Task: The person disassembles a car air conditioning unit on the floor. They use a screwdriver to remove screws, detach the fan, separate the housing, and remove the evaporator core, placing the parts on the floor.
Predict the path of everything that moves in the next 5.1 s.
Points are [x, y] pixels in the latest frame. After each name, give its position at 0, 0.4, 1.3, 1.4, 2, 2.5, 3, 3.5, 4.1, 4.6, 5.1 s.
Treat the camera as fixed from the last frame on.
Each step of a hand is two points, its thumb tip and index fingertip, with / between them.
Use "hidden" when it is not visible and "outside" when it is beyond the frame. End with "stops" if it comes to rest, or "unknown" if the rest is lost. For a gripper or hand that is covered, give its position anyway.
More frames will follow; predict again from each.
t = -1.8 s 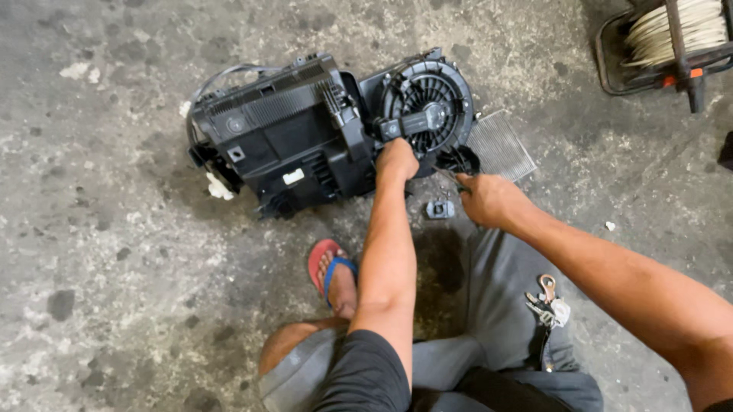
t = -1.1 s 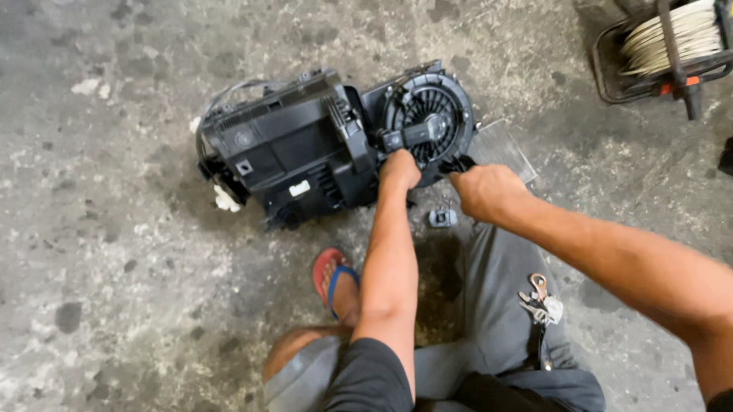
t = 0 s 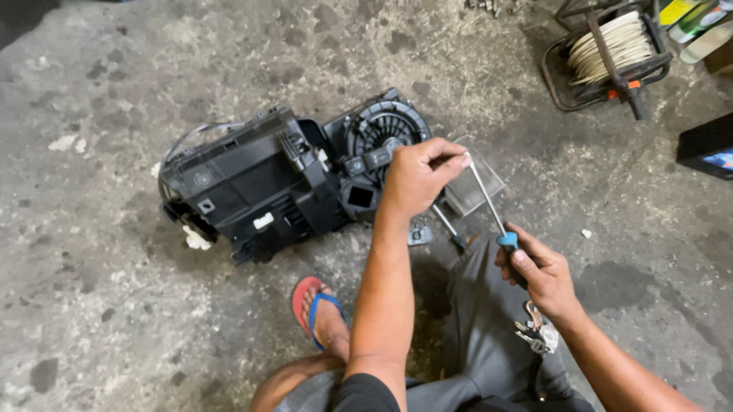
blue and black screwdriver: [498, 222] [506, 209] [487, 176] [462, 183] [404, 142] [407, 138] [398, 130] [392, 127] stops
left hand: [462, 162]/[459, 156] [458, 167]/[456, 153] [427, 122]/[426, 120] [394, 120]/[400, 123] [386, 124]/[365, 108] [390, 123]/[367, 109] [391, 124]/[367, 105] [399, 129]/[379, 110] [396, 115]/[373, 99] [396, 121]/[374, 100] [397, 121]/[377, 101]
right hand: [515, 255]/[509, 229] [509, 234]/[524, 208] [509, 202]/[507, 183] [483, 208]/[482, 179] [428, 157]/[422, 139] [436, 153]/[427, 138] [428, 141]/[424, 130] [443, 140]/[435, 135] [435, 140]/[422, 128] [434, 131]/[424, 121] [447, 132]/[431, 122]

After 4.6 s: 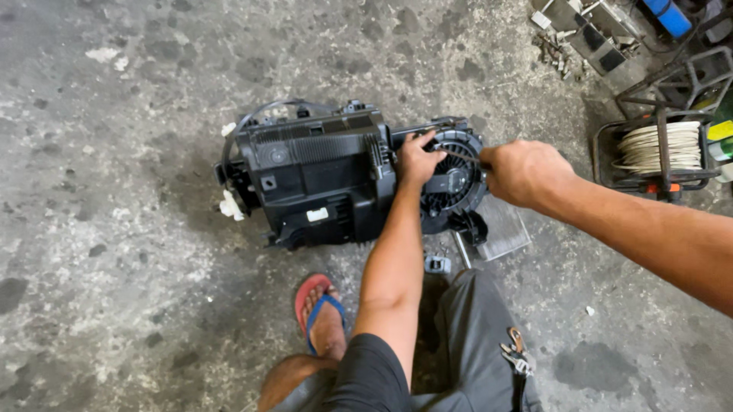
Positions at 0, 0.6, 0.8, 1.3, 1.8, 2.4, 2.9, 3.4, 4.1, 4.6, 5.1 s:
blue and black screwdriver: [478, 161] [474, 163] [474, 176] [481, 275] [445, 265] [423, 327] stops
dark green and black screwdriver: [465, 255] [465, 255] [465, 255] [465, 255] [465, 255] [465, 255] [459, 278] [442, 313] [338, 260] [333, 269] [331, 260]
left hand: [448, 152]/[435, 125] [450, 153]/[437, 127] [450, 140]/[436, 113] [430, 137]/[416, 108] [415, 139]/[399, 138] [250, 223]/[256, 208] [361, 233]/[363, 236] [341, 177]/[346, 186] [346, 161]/[363, 150] [346, 168]/[366, 156] [346, 163]/[369, 160]
right hand: [492, 179]/[484, 166] [502, 185]/[490, 169] [492, 197]/[485, 177] [479, 288]/[488, 266] [431, 268]/[422, 246] [451, 308]/[460, 286] [454, 272]/[471, 252] [480, 294]/[478, 263] [395, 250]/[402, 211] [385, 261]/[398, 222] [392, 222]/[387, 223]

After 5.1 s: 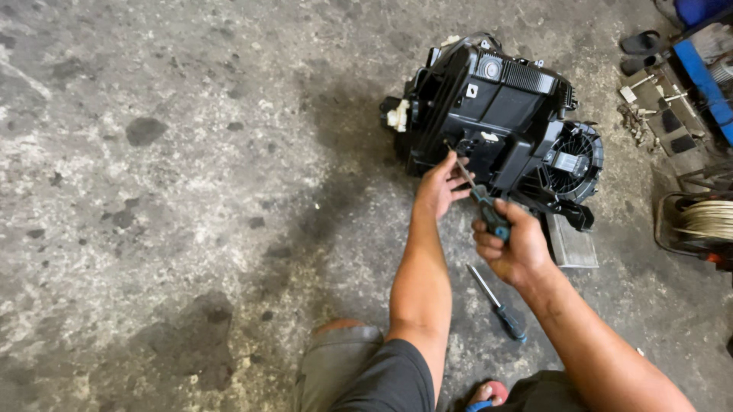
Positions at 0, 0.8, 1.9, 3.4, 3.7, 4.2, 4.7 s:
dark green and black screwdriver: [479, 193] [474, 178] [471, 178] [566, 198] [574, 211] stops
left hand: [451, 149]/[467, 156] [448, 140]/[442, 133] [443, 141]/[424, 128] [425, 145]/[420, 143] [410, 145]/[403, 141] [439, 268]/[437, 271] [421, 189]/[408, 179]
right hand: [494, 204]/[480, 209] [474, 210]/[490, 189] [445, 221]/[448, 190] [543, 213]/[546, 191] [546, 221]/[552, 203] [524, 208]/[535, 192] [527, 205]/[536, 191]

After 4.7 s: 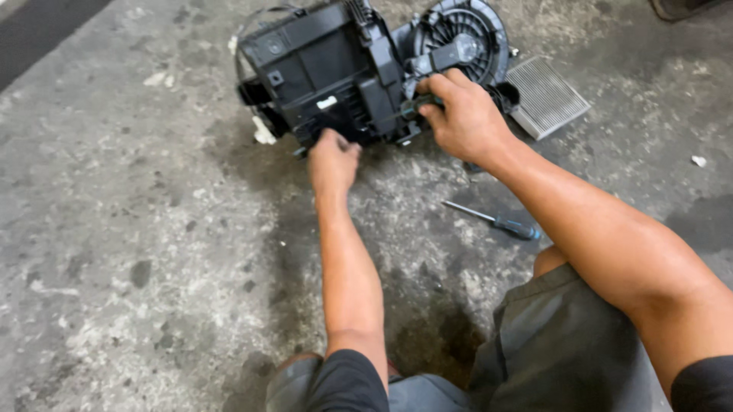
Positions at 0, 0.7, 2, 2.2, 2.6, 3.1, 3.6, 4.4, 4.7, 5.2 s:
dark green and black screwdriver: [412, 106] [431, 94] [422, 120] [420, 118] [429, 111] [427, 106] [446, 92] [346, 106] [346, 111] [336, 111]
small black plastic cover: [322, 127] [317, 129] [296, 181] [389, 217] [475, 208] [463, 200] stops
left hand: [356, 149]/[342, 148] [339, 145]/[316, 107] [300, 208]/[271, 196] [384, 241]/[369, 216] [499, 213]/[471, 203] [320, 163]/[314, 169] [330, 144]/[319, 145] [330, 89]/[320, 93] [329, 85]/[321, 88] [335, 88]/[333, 90]
right hand: [422, 110]/[421, 91] [437, 82]/[448, 65] [416, 131]/[423, 118] [418, 127]/[421, 111] [418, 121]/[426, 104] [416, 119]/[425, 100] [436, 106]/[447, 80] [375, 133]/[368, 108] [376, 136]/[365, 116] [360, 128]/[350, 105]

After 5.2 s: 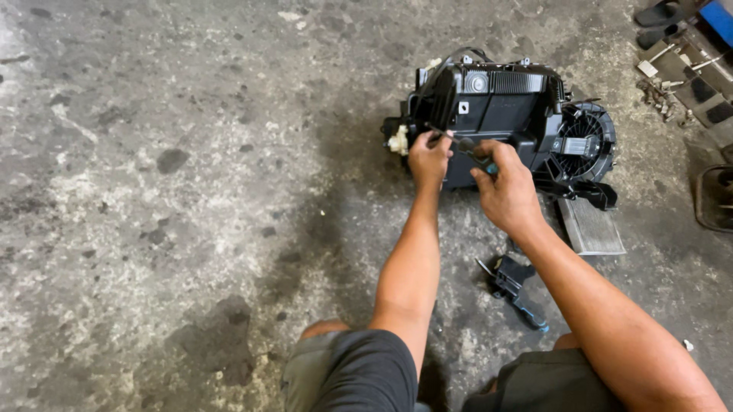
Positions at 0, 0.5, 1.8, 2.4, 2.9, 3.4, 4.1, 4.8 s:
dark green and black screwdriver: [465, 148] [465, 147] [449, 128] [456, 124] [458, 120] [463, 131] [461, 124] [465, 111]
left hand: [451, 128]/[444, 128] [448, 134]/[441, 132] [449, 136]/[415, 125] [450, 134]/[416, 124] [452, 131]/[418, 122] stops
right hand: [474, 172]/[481, 151] [471, 174]/[477, 154] [467, 146]/[460, 127] [463, 140]/[472, 106] [473, 127]/[470, 121] [466, 147]/[472, 152] [469, 134]/[458, 109] [464, 114]/[482, 102]

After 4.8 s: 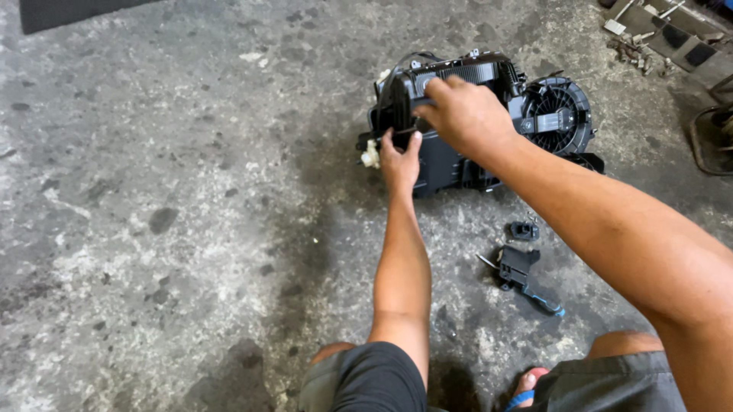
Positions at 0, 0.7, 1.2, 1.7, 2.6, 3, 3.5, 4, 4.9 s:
dark green and black screwdriver: [421, 111] [419, 115] [430, 120] [422, 122] [423, 145] [462, 155] [475, 210] [426, 221] [425, 219]
left hand: [419, 129]/[389, 123] [419, 132]/[388, 125] [421, 130]/[389, 124] [421, 130]/[386, 124] [419, 128]/[394, 123] [420, 131]/[395, 127] [352, 164]/[358, 168] [406, 200]/[416, 197] [406, 198]/[413, 192]
right hand: [420, 114]/[436, 98] [432, 117]/[429, 91] [439, 116]/[464, 90] [440, 135]/[411, 109] [433, 173]/[431, 139] [495, 187]/[470, 161] [487, 223]/[487, 200] [444, 237]/[430, 210] [449, 248]/[427, 219]

